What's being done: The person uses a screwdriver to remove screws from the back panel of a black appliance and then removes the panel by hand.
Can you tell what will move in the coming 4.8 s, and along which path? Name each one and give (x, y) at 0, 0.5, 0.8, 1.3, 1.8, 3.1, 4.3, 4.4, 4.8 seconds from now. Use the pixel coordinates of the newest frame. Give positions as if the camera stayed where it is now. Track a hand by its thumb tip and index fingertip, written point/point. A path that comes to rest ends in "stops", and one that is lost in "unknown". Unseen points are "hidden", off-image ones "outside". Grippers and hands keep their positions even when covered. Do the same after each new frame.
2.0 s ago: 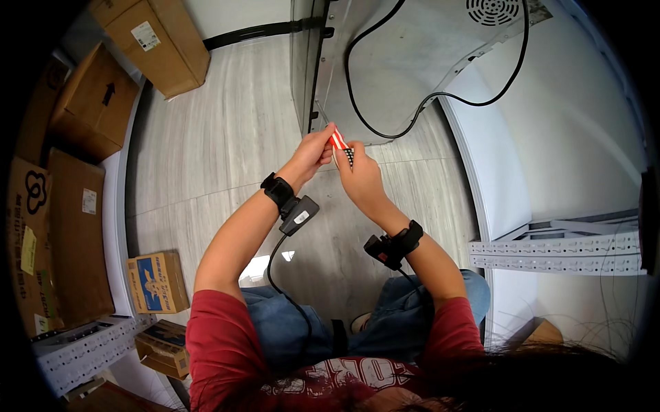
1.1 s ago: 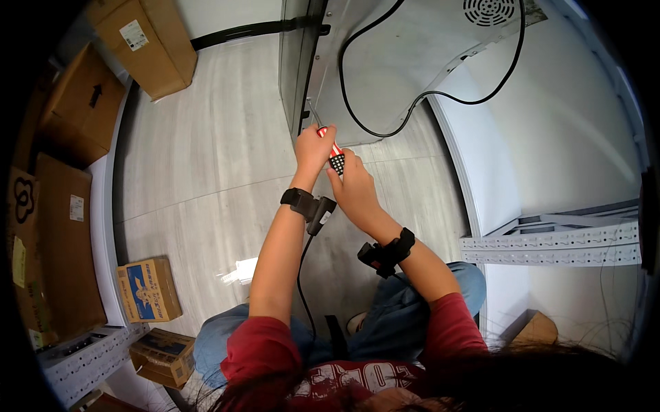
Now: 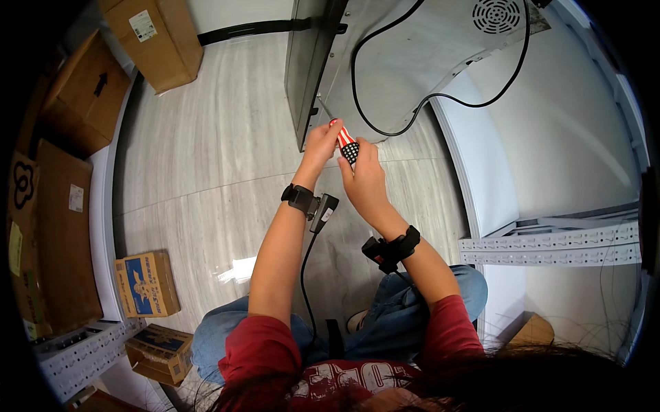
left hand: (339, 118)/(339, 136) (333, 120)/(340, 136) (334, 121)/(335, 137) (336, 121)/(342, 139) (329, 108)/(305, 108) (325, 107)/(312, 109) stops

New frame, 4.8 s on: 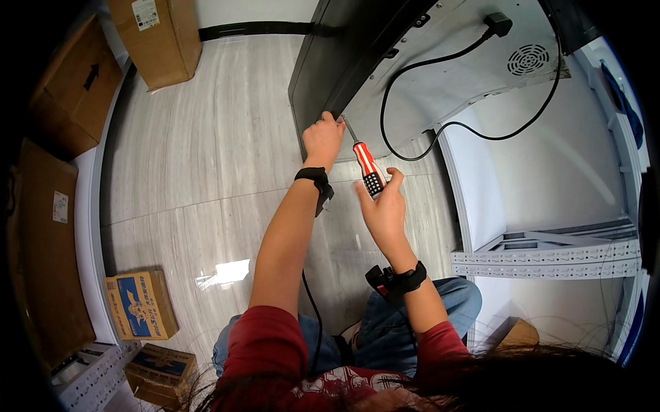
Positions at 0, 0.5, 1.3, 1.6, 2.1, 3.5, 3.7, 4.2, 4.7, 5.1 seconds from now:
right hand: (362, 183)/(388, 173) (370, 181)/(390, 169) (368, 182)/(385, 174) (369, 177)/(389, 164) (372, 182)/(390, 173) (366, 180)/(384, 167) (372, 174)/(390, 164) (367, 174)/(388, 161) (363, 180)/(385, 167) (369, 172)/(386, 165)

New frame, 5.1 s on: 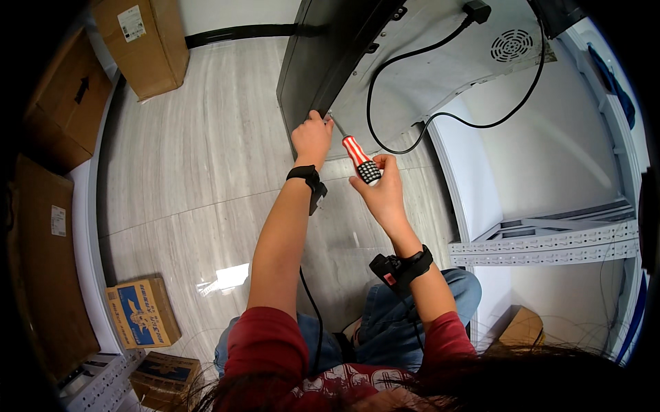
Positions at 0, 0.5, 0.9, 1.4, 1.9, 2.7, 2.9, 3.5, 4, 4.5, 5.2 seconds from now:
screwdriver with stars-and-stripes handle: (354, 149) (352, 150) (349, 152) (353, 153) (373, 168) (367, 173) (364, 174) (350, 172) (344, 170) (342, 166) (341, 165)
left hand: (331, 121)/(315, 123) (331, 120)/(314, 122) (331, 120)/(314, 121) (303, 134)/(298, 131) (325, 126)/(325, 131) (333, 131)/(340, 132) (332, 132)/(339, 133) (321, 147)/(331, 136) (321, 152)/(334, 139) (321, 151)/(334, 137) (321, 148)/(322, 138)
right hand: (359, 167)/(376, 159) (357, 169)/(373, 159) (357, 165)/(366, 159) (372, 160)/(364, 166) (373, 192)/(381, 183) (367, 195)/(378, 183) (364, 192)/(374, 187) (349, 192)/(363, 185) (343, 191)/(356, 180) (341, 188)/(353, 177) (339, 185)/(353, 174)

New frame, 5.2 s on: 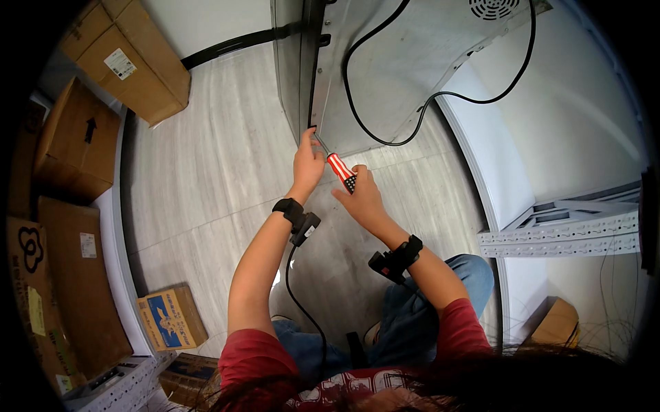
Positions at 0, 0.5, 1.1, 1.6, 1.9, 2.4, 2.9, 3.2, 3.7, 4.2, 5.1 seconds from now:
left hand: (319, 150)/(320, 139) (327, 144)/(336, 159) (333, 146)/(333, 157) (336, 146)/(338, 155) (335, 145)/(338, 155) (333, 146)/(336, 154) (334, 146)/(339, 156) (332, 148)/(337, 156) (330, 148)/(334, 159) (331, 148)/(332, 160) (333, 147)/(336, 167)

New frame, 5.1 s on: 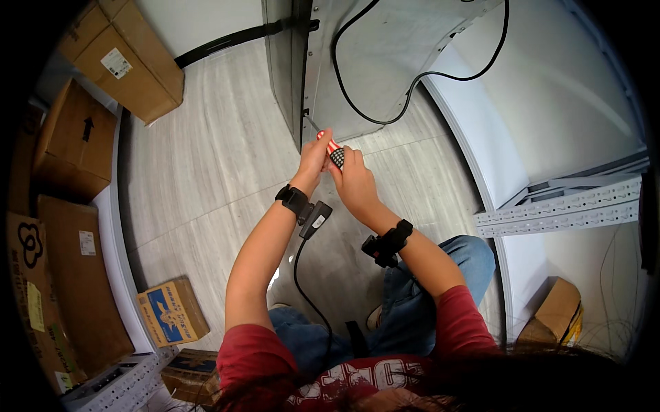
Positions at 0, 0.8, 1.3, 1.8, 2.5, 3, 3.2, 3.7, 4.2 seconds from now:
screwdriver with stars-and-stripes handle: (331, 145) (329, 140) (334, 137) (325, 143) (325, 147) (342, 158) (348, 153) (323, 144) (327, 146)
left hand: (325, 129)/(329, 149) (308, 118)/(298, 119) (307, 118)/(298, 119) (303, 118)/(296, 121) (304, 118)/(297, 121) (305, 118)/(296, 122) (306, 121)/(297, 124) stops
right hand: (331, 164)/(343, 154) (336, 157)/(351, 152) (341, 151)/(352, 156) (340, 148)/(333, 165) (334, 152)/(331, 169) (329, 176)/(331, 160) (333, 153)/(340, 136) (311, 144)/(319, 128) (313, 143)/(320, 129)

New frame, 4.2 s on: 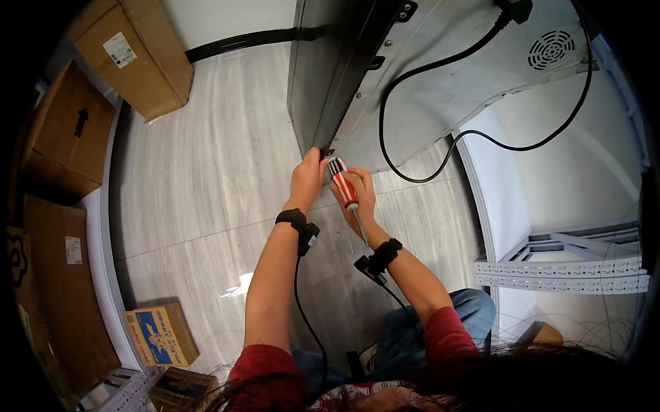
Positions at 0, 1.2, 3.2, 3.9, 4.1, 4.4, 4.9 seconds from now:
screwdriver with stars-and-stripes handle: (348, 194) (360, 215) (346, 247) (345, 246) (348, 239) (344, 224) (345, 210)
left hand: (326, 160)/(317, 159) (320, 164)/(314, 161) (333, 196)/(341, 199) (338, 196)/(343, 202) (338, 191)/(346, 194) (324, 181)/(331, 181) (320, 171)/(311, 163)
right hand: (332, 187)/(343, 173) (344, 214)/(353, 207) (340, 262)/(349, 265) (340, 260)/(348, 262) (341, 252)/(349, 253) (339, 236)/(348, 239) (341, 224)/(352, 215)

